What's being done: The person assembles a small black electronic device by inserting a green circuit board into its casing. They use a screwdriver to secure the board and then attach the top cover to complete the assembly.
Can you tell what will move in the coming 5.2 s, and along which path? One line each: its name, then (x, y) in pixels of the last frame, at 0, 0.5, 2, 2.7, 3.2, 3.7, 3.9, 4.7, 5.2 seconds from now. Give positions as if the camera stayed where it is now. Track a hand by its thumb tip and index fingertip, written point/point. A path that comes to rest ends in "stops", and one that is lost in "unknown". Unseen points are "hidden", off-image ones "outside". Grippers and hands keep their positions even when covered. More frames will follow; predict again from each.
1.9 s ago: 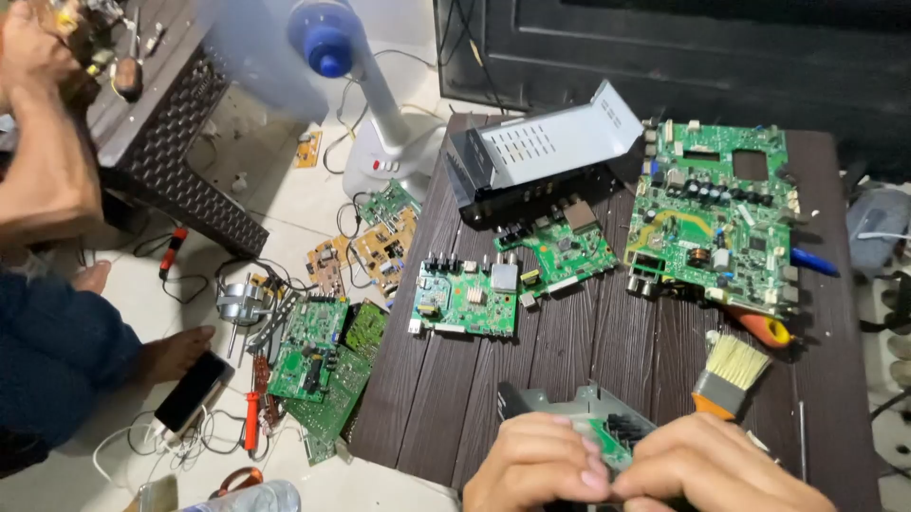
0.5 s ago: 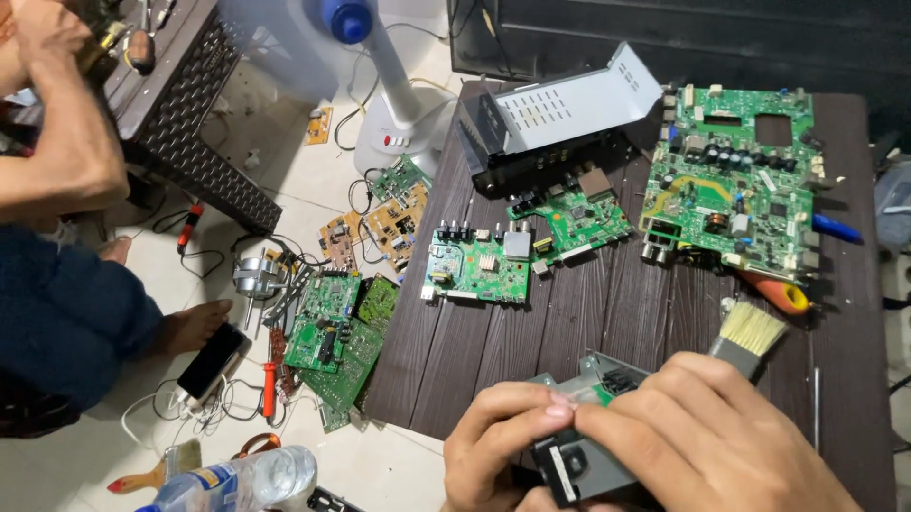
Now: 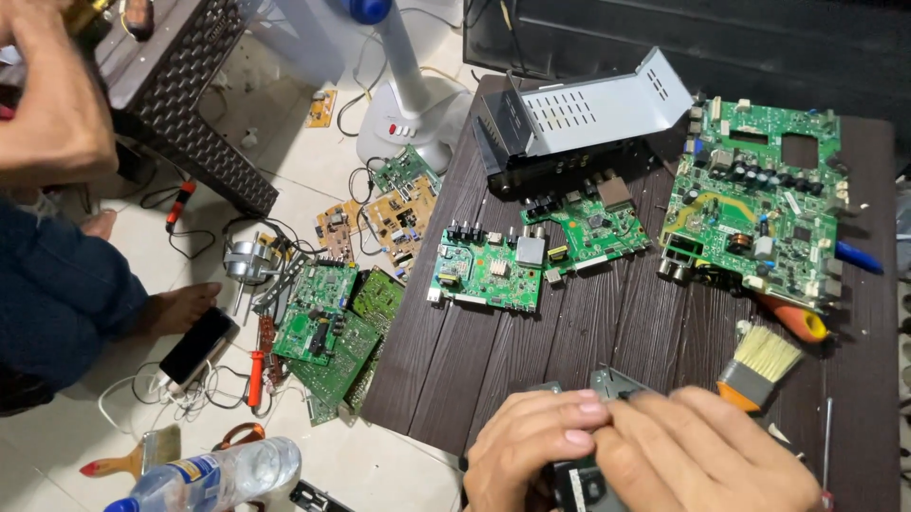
open black set-top box with green circuit board: (591, 444) (587, 445) (607, 448) (579, 443) (577, 449) (580, 456) (586, 458) (605, 468) (592, 442)
left hand: (562, 480)/(587, 439) (534, 500)/(574, 418) (565, 511)/(605, 487) outside/(581, 504) outside/(581, 504) outside/(578, 508) outside outside/(593, 510) outside/(569, 449)
right hand: (620, 423)/(602, 420) (598, 456)/(589, 411) outside outside outside outside outside outside/(607, 498) outside/(603, 472)

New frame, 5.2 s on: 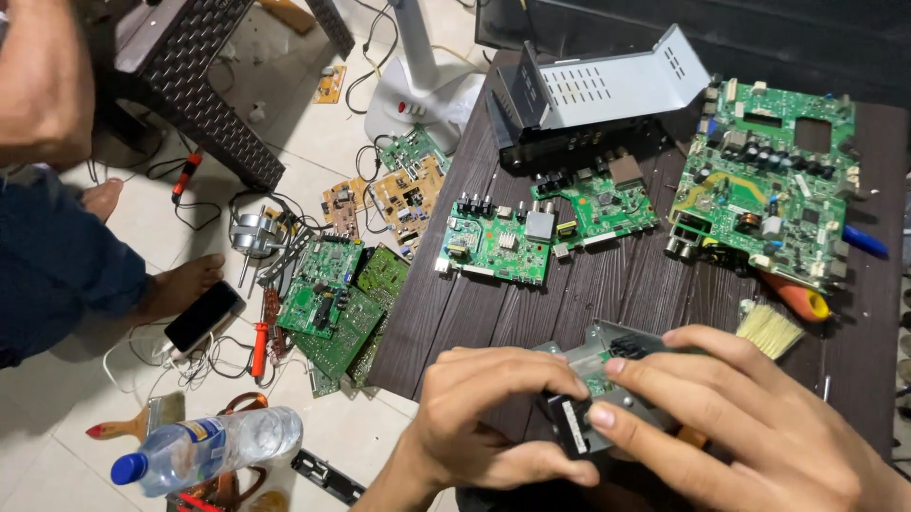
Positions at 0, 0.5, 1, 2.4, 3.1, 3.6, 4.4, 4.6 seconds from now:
open black set-top box with green circuit board: (598, 387) (612, 383) (642, 403) (579, 350) (585, 367) (579, 367) (552, 372) (545, 373)
left hand: (591, 483)/(575, 393) (590, 443)/(587, 422) (614, 441)/(596, 449) (503, 393)/(483, 345) (505, 412)/(489, 353) (497, 410)/(492, 334) (482, 434)/(500, 402) (476, 423)/(490, 407)
right hand: (647, 471)/(607, 414) outside/(612, 429) (712, 499)/(643, 452) (647, 336)/(623, 309) (640, 371)/(621, 322) (645, 378)/(627, 318) (642, 407)/(610, 379) (617, 429)/(601, 386)

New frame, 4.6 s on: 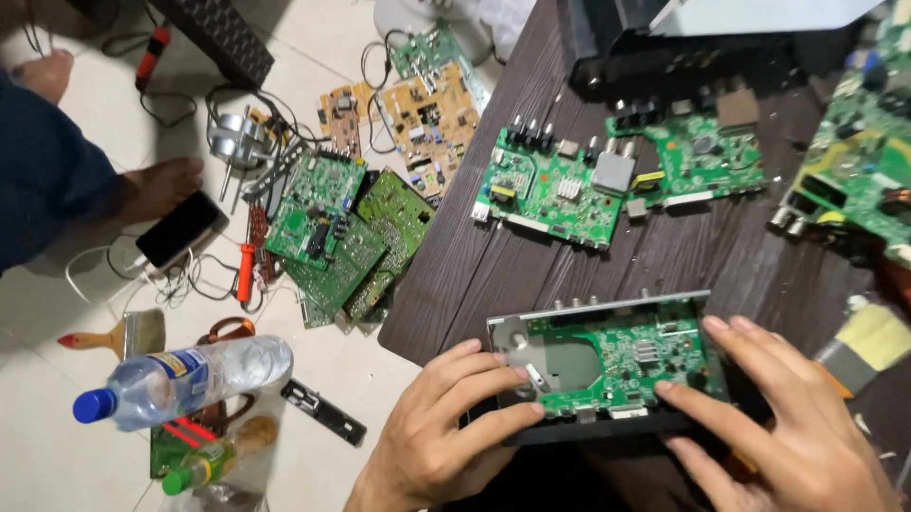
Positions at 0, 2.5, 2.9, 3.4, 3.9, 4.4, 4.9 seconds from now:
open black set-top box with green circuit board: (604, 367) (611, 347) (593, 351) (601, 336) (629, 333) stops
left hand: (518, 425)/(536, 408) (522, 391)/(535, 394) (490, 405)/(532, 391) (562, 449)/(584, 424) (606, 427)/(575, 442) (598, 423)/(578, 441) (603, 422)/(583, 439)
right hand: (677, 437)/(669, 388) (622, 426)/(602, 402) (566, 435)/(566, 406) (628, 427)/(644, 388) (632, 438)/(697, 378) (642, 461)/(700, 381) (653, 495)/(635, 449)

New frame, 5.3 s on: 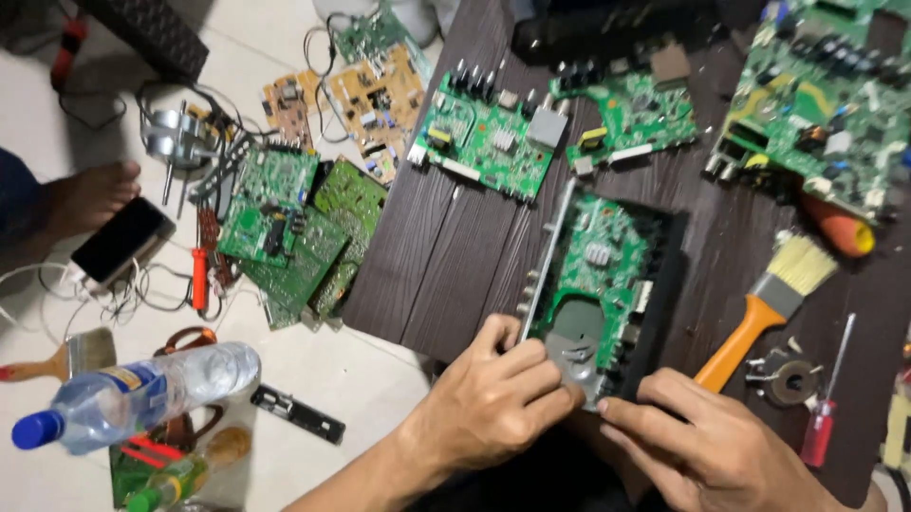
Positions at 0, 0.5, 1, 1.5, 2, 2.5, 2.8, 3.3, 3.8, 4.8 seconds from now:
open black set-top box with green circuit board: (602, 294) (604, 324) (719, 362) (707, 373) (697, 338) (796, 384) (749, 360) (727, 340) (712, 349) (567, 310)
left hand: (576, 383)/(567, 391) (628, 231)/(606, 188) (817, 359)/(826, 348) (752, 359)/(697, 347) (642, 185)/(648, 183) outside/(808, 388) (822, 496)/(825, 464) (799, 457)/(862, 436) (809, 466)/(846, 466) (542, 399)/(524, 293)
right hand: (622, 444)/(601, 404) (652, 248)/(652, 222) (758, 414)/(760, 304) (745, 414)/(780, 328) outside/(794, 362) (802, 463)/(815, 387) (839, 477)/(807, 411) (864, 453)/(838, 389) (866, 493)/(809, 410) (604, 338)/(598, 268)

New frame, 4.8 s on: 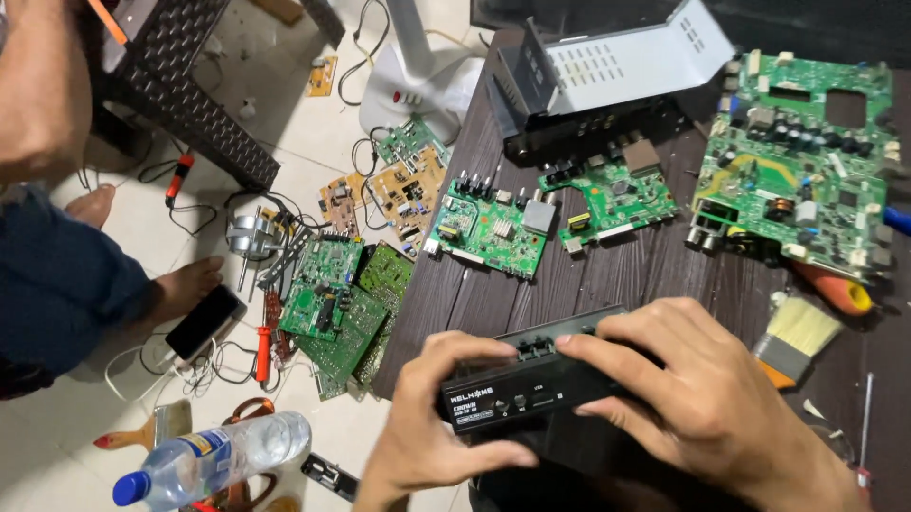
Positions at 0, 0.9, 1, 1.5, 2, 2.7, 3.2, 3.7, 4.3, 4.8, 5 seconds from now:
open black set-top box with green circuit board: (548, 377) (545, 376) (543, 376) (543, 375) (550, 375) (529, 326) (535, 311) (592, 404) (604, 388) (610, 388) (598, 351)
left hand: (529, 457)/(512, 362) (536, 413)/(518, 399) (537, 415)/(520, 394) (514, 438)/(528, 395) (527, 431)/(517, 404) (472, 370)/(450, 296) (474, 352)/(447, 303) (619, 438)/(582, 356) (654, 423)/(590, 327) (671, 438)/(610, 335) (563, 392)/(522, 315)
right hand: (584, 401)/(570, 339) (588, 408)/(565, 335) (592, 409)/(566, 336) (590, 412)/(565, 348) (595, 414)/(573, 351) (593, 345)/(548, 270) (582, 330)/(543, 253) (652, 413)/(621, 359) (659, 406)/(636, 359) (662, 420)/(648, 368) (647, 393)/(662, 297)

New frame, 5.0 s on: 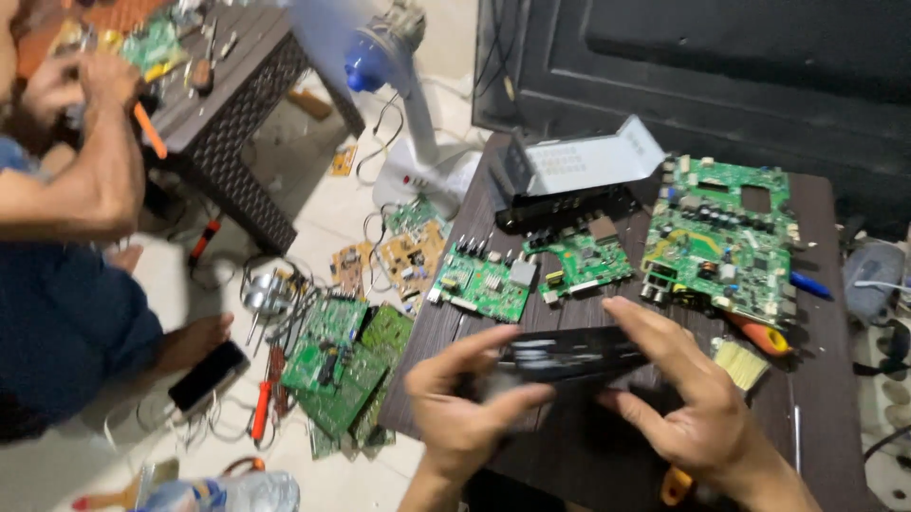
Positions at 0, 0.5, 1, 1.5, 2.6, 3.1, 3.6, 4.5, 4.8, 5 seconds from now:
open black set-top box with green circuit board: (567, 358) (567, 373) (611, 428) (611, 440) (577, 450) (563, 434) outside outside outside outside
left hand: (539, 387)/(508, 329) (485, 364)/(468, 313) (565, 408)/(578, 375) (553, 472)/(573, 389) (548, 483)/(559, 428) (483, 433)/(514, 379) outside/(557, 466) outside outside outside/(735, 470)
right hand: (608, 398)/(612, 317) (617, 439)/(654, 357) (582, 455)/(608, 372) (568, 471)/(598, 401) (578, 494)/(561, 474) outside outside outside outside outside/(756, 493)

